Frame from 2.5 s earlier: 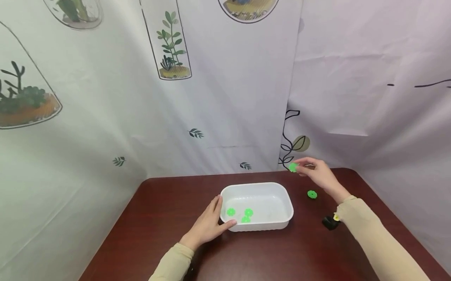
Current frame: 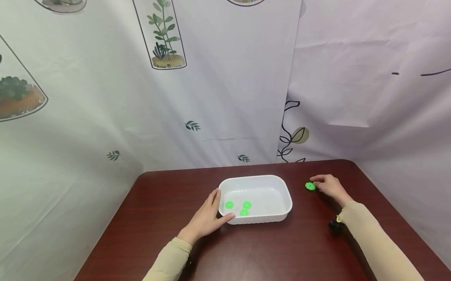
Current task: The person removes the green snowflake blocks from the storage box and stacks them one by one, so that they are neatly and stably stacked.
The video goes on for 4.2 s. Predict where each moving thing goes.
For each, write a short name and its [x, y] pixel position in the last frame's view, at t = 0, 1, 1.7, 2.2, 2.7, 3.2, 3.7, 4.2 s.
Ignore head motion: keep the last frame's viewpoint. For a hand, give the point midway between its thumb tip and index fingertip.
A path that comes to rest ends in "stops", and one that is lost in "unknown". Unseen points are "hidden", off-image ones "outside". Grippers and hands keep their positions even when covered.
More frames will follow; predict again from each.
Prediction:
right hand: [312, 183] [307, 188] [309, 189] [309, 188] [308, 187] [302, 172] [275, 166] [252, 175]

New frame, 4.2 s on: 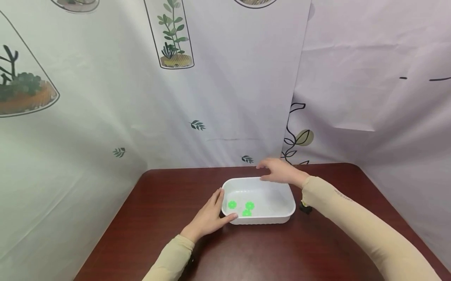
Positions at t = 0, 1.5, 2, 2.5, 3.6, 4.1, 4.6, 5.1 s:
green snowflake block: [247, 213] [247, 213] [260, 200] [257, 201] [259, 199] [258, 192] [259, 177] [276, 164]
right hand: [256, 175] [245, 213] [251, 204] [257, 204] [258, 199] [256, 192] [258, 176] [276, 163]

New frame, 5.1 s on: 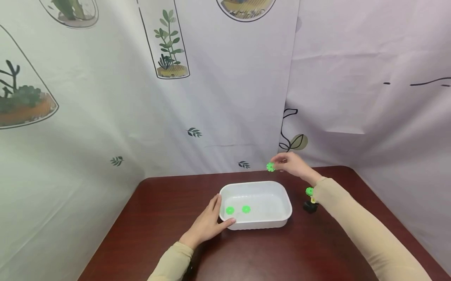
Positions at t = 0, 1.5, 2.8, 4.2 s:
green snowflake block: [271, 167] [311, 185] [310, 188] [310, 189]
right hand: [270, 166] [313, 183] [313, 188] [315, 190]

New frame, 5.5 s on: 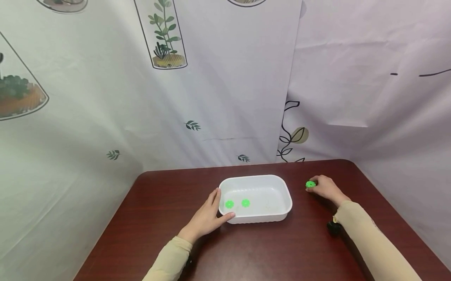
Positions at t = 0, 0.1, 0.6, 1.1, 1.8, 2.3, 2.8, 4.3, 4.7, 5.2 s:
right hand: [308, 188] [308, 188] [309, 188] [306, 176] [274, 160] [251, 178] [245, 194] [251, 204] [247, 206] [243, 207]

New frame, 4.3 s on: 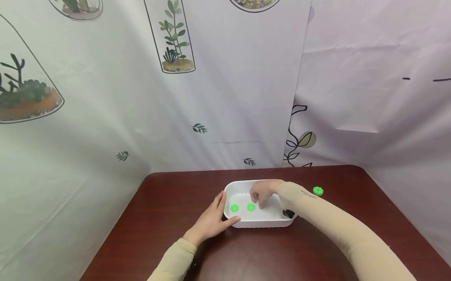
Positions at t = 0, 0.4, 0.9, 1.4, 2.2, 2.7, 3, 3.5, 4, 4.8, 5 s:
green snowflake block: [251, 207] [251, 207] [250, 207] [252, 203] [251, 176] [269, 164] [286, 155] [314, 157] [322, 174] [319, 187] [319, 187]
right hand: [256, 208] [252, 210] [249, 211] [250, 206] [250, 178] [268, 164] [287, 154] [316, 154] [323, 172] [321, 186] [321, 187]

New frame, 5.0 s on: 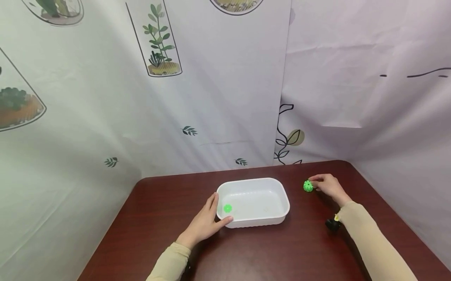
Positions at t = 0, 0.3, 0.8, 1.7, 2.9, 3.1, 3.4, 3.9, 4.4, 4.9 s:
right hand: [310, 184] [310, 184] [312, 184] [300, 166] [238, 173] [233, 182] [227, 196] [224, 208] [224, 207] [222, 211]

